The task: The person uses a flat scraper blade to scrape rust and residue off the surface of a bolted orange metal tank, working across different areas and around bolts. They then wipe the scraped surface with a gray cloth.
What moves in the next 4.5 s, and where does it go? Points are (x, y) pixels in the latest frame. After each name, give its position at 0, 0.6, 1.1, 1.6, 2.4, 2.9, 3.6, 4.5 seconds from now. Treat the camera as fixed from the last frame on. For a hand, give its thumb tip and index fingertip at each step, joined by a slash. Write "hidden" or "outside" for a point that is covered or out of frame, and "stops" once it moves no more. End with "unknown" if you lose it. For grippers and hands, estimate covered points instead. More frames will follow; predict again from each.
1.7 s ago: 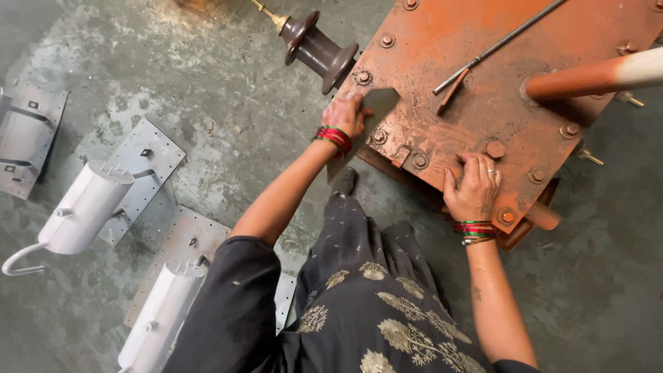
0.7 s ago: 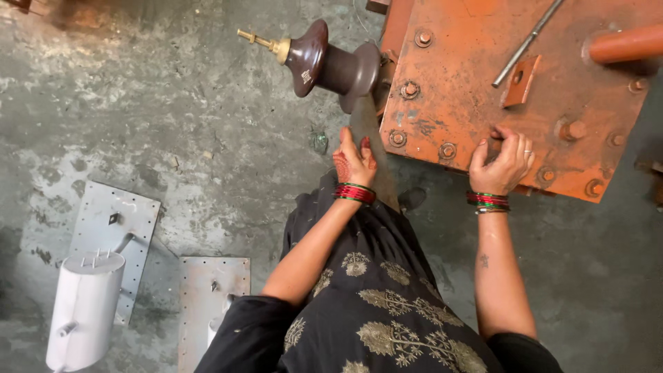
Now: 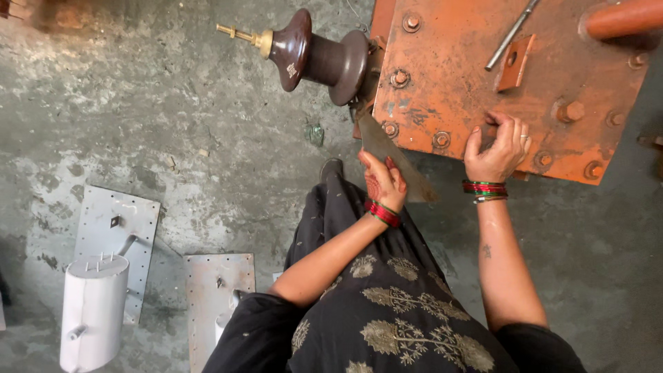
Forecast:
flat metal scraper blade: (394, 157) (438, 159) (409, 181) (394, 182) (482, 184) (445, 194) (514, 169) (497, 196)
left hand: (373, 145)/(392, 159) (335, 122)/(332, 117) (314, 152)/(313, 144) (311, 146)/(308, 138) (342, 141)/(344, 138) (347, 142)/(349, 139) (393, 125)/(377, 107) (387, 114)/(385, 115)
right hand: (480, 129)/(494, 116) (427, 154)/(445, 137) (411, 177)/(438, 161) (397, 179)/(424, 163) (471, 181)/(494, 165) (432, 192)/(457, 182) (513, 168)/(535, 153) (495, 200)/(516, 186)

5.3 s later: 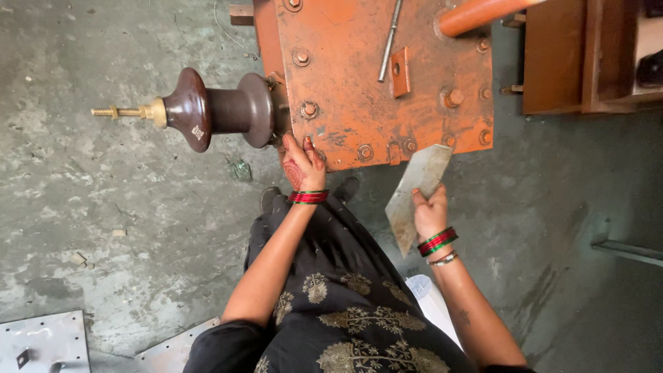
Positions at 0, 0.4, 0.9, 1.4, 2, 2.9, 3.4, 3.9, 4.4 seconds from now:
flat metal scraper blade: (414, 194) (416, 191) (450, 184) (432, 189) (490, 141) (487, 125) (481, 149) (488, 134) (491, 133)
left hand: (305, 137)/(305, 146) (305, 137)/(302, 139) (303, 138)/(296, 141) (304, 139)/(298, 142) (292, 144)/(284, 137) (283, 140)/(269, 151) (279, 132)/(273, 143) stops
right hand: (412, 191)/(421, 180) (413, 190)/(422, 179) (451, 177)/(461, 168) (439, 181)/(448, 172) (483, 134)/(498, 124) (480, 128)/(500, 118) (478, 132)/(496, 122) (482, 132)/(500, 124) (486, 129)/(505, 118)

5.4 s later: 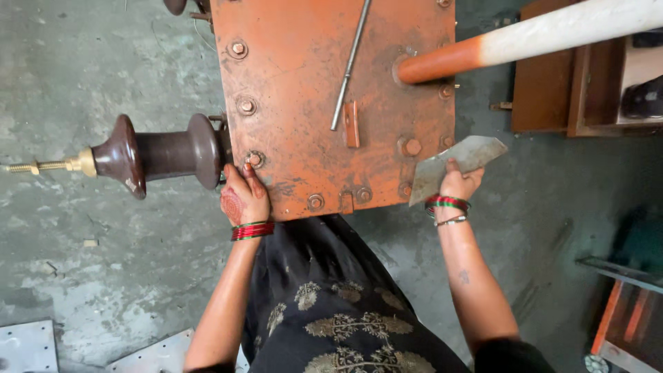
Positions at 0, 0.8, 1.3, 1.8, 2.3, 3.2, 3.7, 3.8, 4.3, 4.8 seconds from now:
flat metal scraper blade: (454, 166) (448, 112) (436, 88) (436, 96) (429, 87) (416, 123) (425, 142) (438, 137) (440, 182) (406, 176)
left hand: (246, 163)/(241, 173) (236, 161)/(234, 173) (220, 155)/(220, 168) (212, 150)/(211, 161) (212, 148)/(210, 156) (240, 163)/(240, 172) (236, 163)/(222, 160) (238, 155)/(215, 146) (237, 135)/(212, 111) (378, 185)/(392, 164)
right hand: (450, 165)/(469, 159) (449, 114)/(447, 94) (441, 103)/(437, 89) (446, 98)/(445, 91) (431, 98)/(432, 77) (416, 118)/(424, 102) (430, 138)/(438, 125) (431, 144)/(441, 132) (432, 188)/(444, 180) (402, 175)/(403, 157)

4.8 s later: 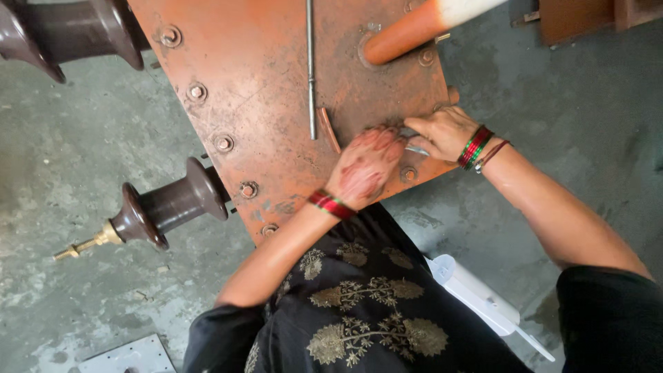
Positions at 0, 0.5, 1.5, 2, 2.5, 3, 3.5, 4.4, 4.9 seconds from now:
flat metal scraper blade: (416, 146) (398, 158) (436, 169) (433, 108) (399, 86) (400, 105) (451, 83) (502, 74) (262, 45)
steel rod tool with flat head: (311, 52) (311, 52) (311, 40) (255, 108) (264, 141) (262, 143) (254, 160) stops
left hand: (384, 169)/(394, 143) (325, 146)/(329, 121) (309, 8)/outside (254, 119)/(245, 109) (265, 150)/(240, 138) (253, 143)/(237, 135) (364, 131)/(348, 106) (321, 138)/(316, 122) (259, 22)/(249, 15)
right hand: (412, 146)/(409, 127) (406, 156)/(401, 136) (438, 167)/(444, 149) (431, 112)/(437, 93) (402, 91)/(408, 78) (405, 103)/(405, 84) (437, 90)/(450, 86) (500, 80)/(509, 71) (385, 120)/(410, 71)

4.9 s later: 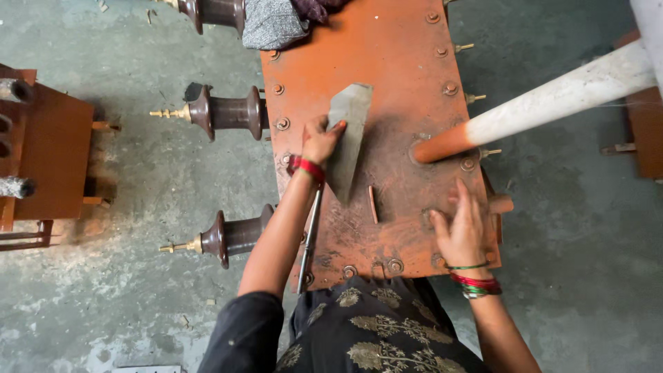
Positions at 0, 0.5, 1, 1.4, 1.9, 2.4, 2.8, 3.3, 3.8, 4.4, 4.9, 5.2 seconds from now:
flat metal scraper blade: (347, 140) (382, 123) (405, 132) (382, 130) (391, 153) (366, 143) (357, 144) (362, 154) (293, 81) stops
gray knit cloth: (271, 23) (271, 23) (271, 23) (271, 23) (271, 23) (271, 23) (271, 23) (271, 23) outside (287, 47) (323, 129) (376, 147)
left hand: (348, 125)/(342, 120) (392, 136)/(379, 117) (399, 135)/(397, 117) (382, 142)/(374, 123) (384, 154)/(380, 138) (366, 156)/(361, 139) (359, 154)/(349, 147) (366, 155)/(357, 139) (297, 21)/(286, 23) unknown
right hand: (433, 213)/(460, 178) (459, 245)/(474, 230) (463, 247)/(471, 236) (462, 247)/(468, 237) (462, 245)/(466, 237) (461, 246)/(464, 237) (460, 243)/(464, 236) (462, 239)/(463, 233) (469, 233)/(470, 227) (461, 242)/(460, 236) (456, 244)/(456, 236) (457, 249)/(458, 241)

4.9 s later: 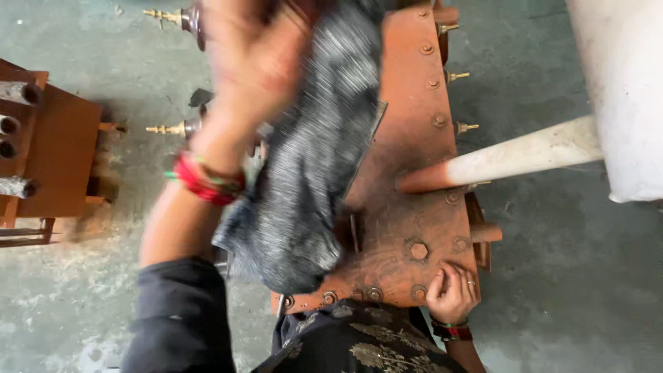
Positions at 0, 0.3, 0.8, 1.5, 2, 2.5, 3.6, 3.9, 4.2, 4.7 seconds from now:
gray knit cloth: (306, 166) (355, 187) (363, 181) (373, 150) (358, 135) (358, 189) outside (340, 270) (344, 350) (159, 338)
left hand: (306, 31)/outside (401, 180)/(416, 157) (433, 148)/(436, 144) (422, 148)/(434, 130) (360, 93)/(349, 76) (398, 155)/(399, 117) (198, 363)/(159, 316) (406, 177)/(401, 145) (400, 274)/(405, 249) (145, 336)/(118, 307)
right hand: (444, 270)/(443, 263) (444, 275)/(445, 267) (445, 274)/(451, 264) (428, 289)/(432, 276) (438, 287)/(434, 273) (425, 276)/(423, 265) (469, 257)/(468, 251) (532, 292)/(544, 279) (521, 325)/(538, 313) (452, 282)/(446, 274)

